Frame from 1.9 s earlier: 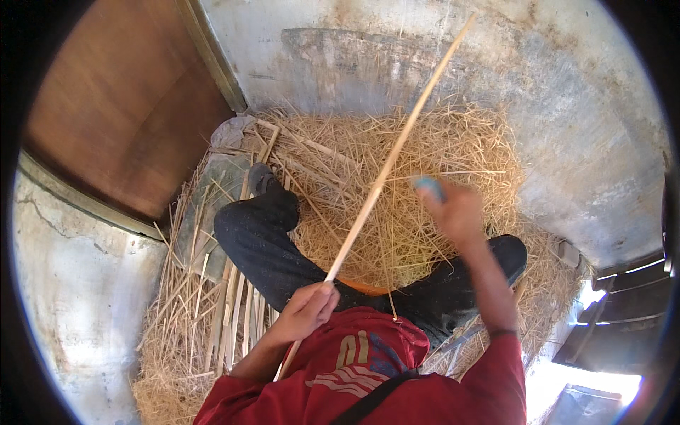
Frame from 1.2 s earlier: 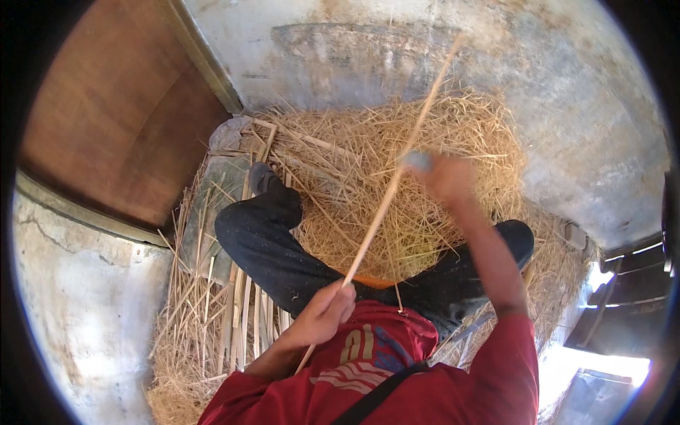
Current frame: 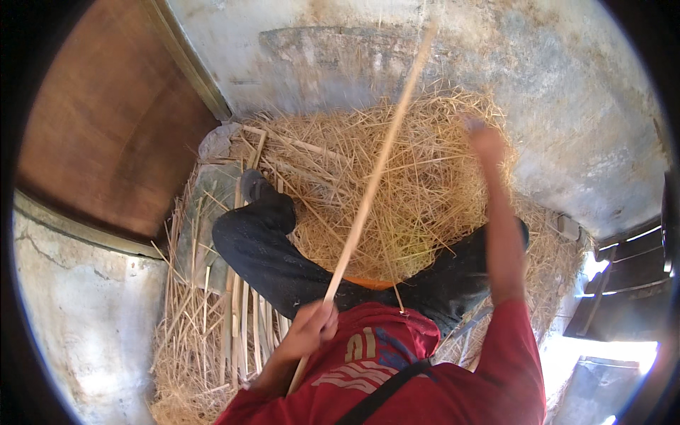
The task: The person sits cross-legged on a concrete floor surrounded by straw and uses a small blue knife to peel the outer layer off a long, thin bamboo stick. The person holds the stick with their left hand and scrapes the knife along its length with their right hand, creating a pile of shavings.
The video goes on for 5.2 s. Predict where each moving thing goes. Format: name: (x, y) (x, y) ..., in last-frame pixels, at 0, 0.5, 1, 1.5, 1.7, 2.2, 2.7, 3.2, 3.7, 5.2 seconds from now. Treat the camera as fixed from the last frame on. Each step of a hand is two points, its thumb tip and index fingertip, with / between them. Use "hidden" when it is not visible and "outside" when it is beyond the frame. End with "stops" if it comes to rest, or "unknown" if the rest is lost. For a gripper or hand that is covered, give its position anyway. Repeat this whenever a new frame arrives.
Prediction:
long thin bamboo stick: (371, 191) (359, 177) (398, 199) (378, 182) (375, 183) (379, 201) (376, 183) (382, 190) (366, 170) (381, 189)
small blue utility knife: (474, 125) (371, 230) (496, 125) (384, 233) (379, 225) (471, 156) (376, 240) (409, 173) (379, 237) (391, 219)
left hand: (328, 297)/(329, 317) (324, 287)/(327, 310) (335, 311)/(335, 329) (333, 289)/(334, 311) (340, 294)/(340, 313) (329, 317)/(332, 337) (332, 275)/(335, 308) (339, 277)/(336, 311) (322, 269)/(324, 305) (337, 282)/(336, 318)
right hand: (423, 162)/(444, 155) (358, 243)/(395, 230) (466, 131)/(476, 146) (372, 244)/(404, 236) (368, 235)/(405, 225) (457, 141)/(463, 160) (360, 258)/(398, 233) (398, 174)/(430, 158) (370, 245)/(396, 230) (375, 234)/(411, 215)

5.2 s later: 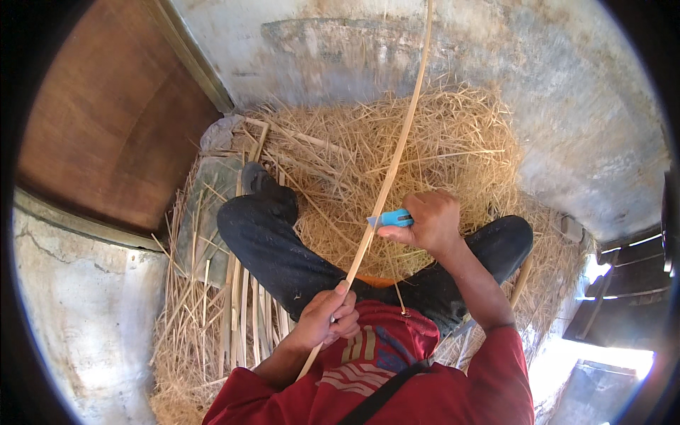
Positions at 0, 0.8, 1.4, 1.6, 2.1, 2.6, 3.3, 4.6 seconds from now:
long thin bamboo stick: (387, 186) (394, 188) (384, 182) (401, 205) (421, 233) (384, 189) (375, 198) (395, 199)
small blue utility knife: (396, 218) (417, 236) (387, 227) (438, 163) (523, 116) (373, 267) (471, 153) (375, 267)
left hand: (339, 282)/(336, 318) (340, 297)/(336, 323) (336, 298)/(336, 323) (342, 308)/(339, 332) (331, 347)/(318, 367) (337, 292)/(333, 316) (330, 304)/(327, 327) (346, 301)/(345, 319)
right hand: (379, 233)/(417, 214) (412, 239)/(435, 231) (376, 237)/(410, 230) (423, 163)/(440, 174) (514, 98)/(514, 124) (361, 279)/(394, 260) (438, 159)/(453, 171) (361, 278)/(394, 263)

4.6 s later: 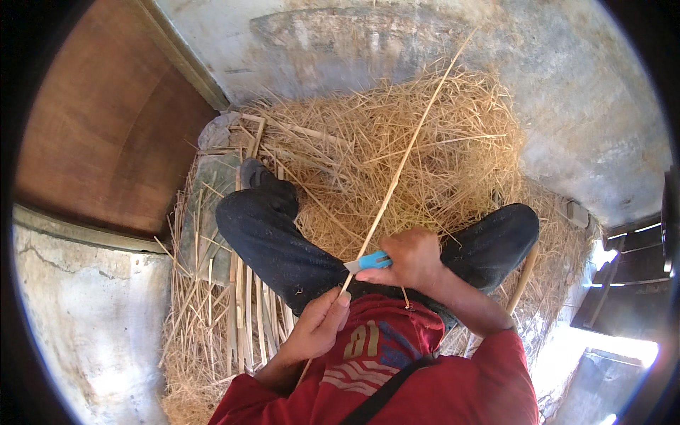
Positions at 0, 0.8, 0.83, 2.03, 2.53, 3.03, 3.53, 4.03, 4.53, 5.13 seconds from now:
long thin bamboo stick: (391, 189) (387, 189) (390, 189) (375, 181) (388, 187) (402, 205) (387, 195) (369, 181) (389, 202) (393, 203)
small blue utility knife: (374, 260) (372, 263) (371, 268) (380, 226) (391, 232) (450, 145) (417, 172) (371, 238) (398, 226) (468, 175)
left hand: (345, 296)/(345, 315) (343, 295)/(344, 312) (342, 296)/(344, 313) (335, 290)/(336, 316) (338, 290)/(338, 319) (342, 305)/(341, 331) (337, 299)/(338, 323) (333, 296)/(335, 318) (340, 306)/(339, 325) (337, 311)/(335, 334)
right hand: (360, 272)/(394, 256) (357, 281)/(394, 262) (357, 278)/(394, 258) (370, 235)/(410, 217) (371, 253)/(413, 232) (417, 168)/(446, 174) (385, 203)/(422, 197) (363, 238)/(406, 217) (368, 256)/(410, 239) (465, 171)/(459, 181)

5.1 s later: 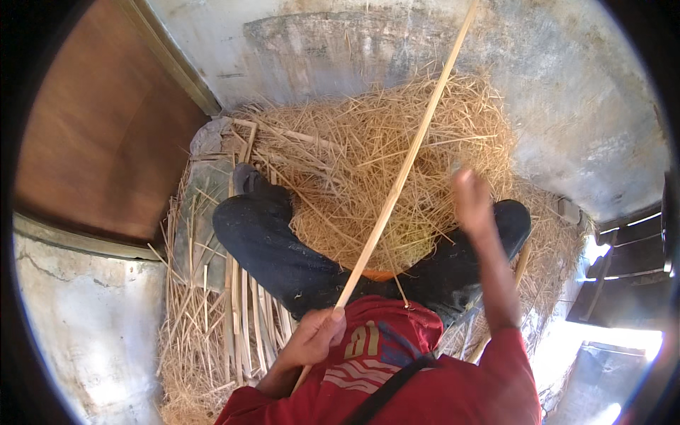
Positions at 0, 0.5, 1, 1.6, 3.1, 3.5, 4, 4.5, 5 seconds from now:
long thin bamboo stick: (390, 204) (396, 103) (317, 172) (360, 200) (358, 208) (368, 209) (362, 189) (379, 145) (383, 153)
small blue utility knife: (463, 175) (405, 138) (392, 167) (386, 184) (370, 222) (376, 236) (378, 195) (394, 161) (387, 187)
left hand: (337, 313)/(336, 336) (299, 223)/(280, 192) (297, 188)/(288, 171) (355, 235)/(372, 229) (346, 268)/(357, 250) (341, 268)/(361, 258) (340, 249)/(364, 244) (348, 215)/(370, 227) (362, 219)/(364, 235)
right hand: (461, 171)/(454, 181) (378, 140)/(383, 148) (407, 168)/(404, 157) (372, 194)/(400, 190) (355, 232)/(393, 218) (363, 248)/(396, 232) (378, 188)/(410, 173) (380, 176)/(408, 168) (382, 186)/(409, 180)

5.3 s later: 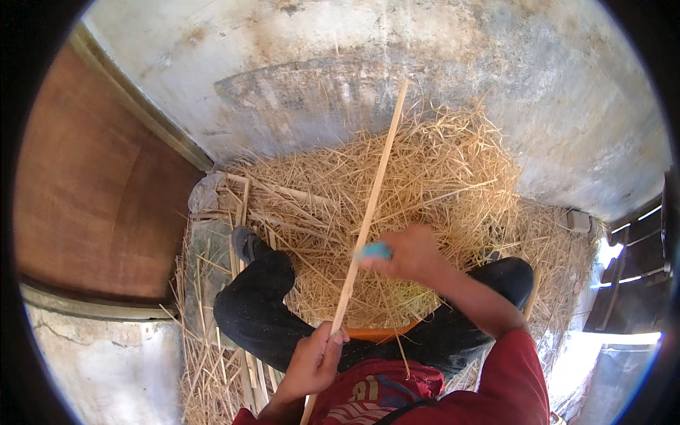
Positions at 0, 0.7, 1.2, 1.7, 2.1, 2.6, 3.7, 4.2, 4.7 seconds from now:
long thin bamboo stick: (359, 248) (392, 250) (394, 237) (382, 246) (374, 245) (386, 251) (418, 241) (383, 229) (392, 232)
small blue utility knife: (375, 252) (433, 185) (426, 189) (409, 207) (390, 238) (424, 172) (467, 157) (400, 250) (414, 202)
left hand: (341, 337)/(344, 336) (357, 347)/(364, 340) (368, 325)/(364, 294) (359, 343)/(354, 311) (353, 343)/(350, 310) (358, 344)/(355, 312) (373, 328)/(385, 311) (371, 273)/(381, 267) (382, 286)/(383, 266)
right hand: (366, 259)/(398, 245) (424, 190)/(441, 195) (404, 210)/(432, 207) (394, 218)/(420, 218) (385, 237)/(412, 231) (404, 177)/(428, 186) (453, 142)/(459, 165) (394, 259)/(418, 238) (394, 239)/(424, 218)

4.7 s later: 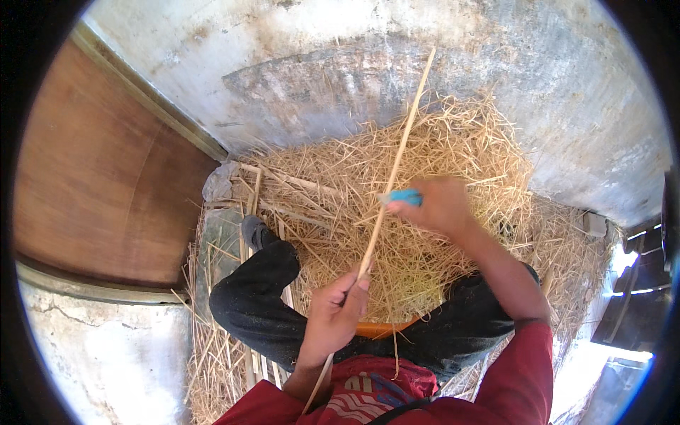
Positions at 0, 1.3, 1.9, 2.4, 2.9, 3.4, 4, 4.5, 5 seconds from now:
long thin bamboo stick: (377, 227) (384, 260) (372, 238) (403, 259) (366, 243) (359, 239) (358, 255) (354, 253) (397, 267)
small blue utility knife: (405, 197) (450, 152) (406, 184) (488, 134) (405, 190) (383, 220) (387, 218) (370, 252) (474, 137)
left hand: (364, 282)/(368, 262) (350, 339)/(360, 321) (351, 310)/(361, 291) (347, 353)/(357, 333) (343, 312)/(351, 291) (338, 312)/(346, 289) (337, 331)/(342, 308) (337, 325)/(342, 301) (348, 362)/(358, 343)
right hand: (382, 234)/(418, 214) (435, 153)/(450, 168) (393, 193)/(424, 188) (464, 123)/(474, 147) (382, 211)/(417, 207) (369, 239)/(403, 222) (381, 222)/(413, 219) (363, 251)/(396, 239) (459, 127)/(473, 148)

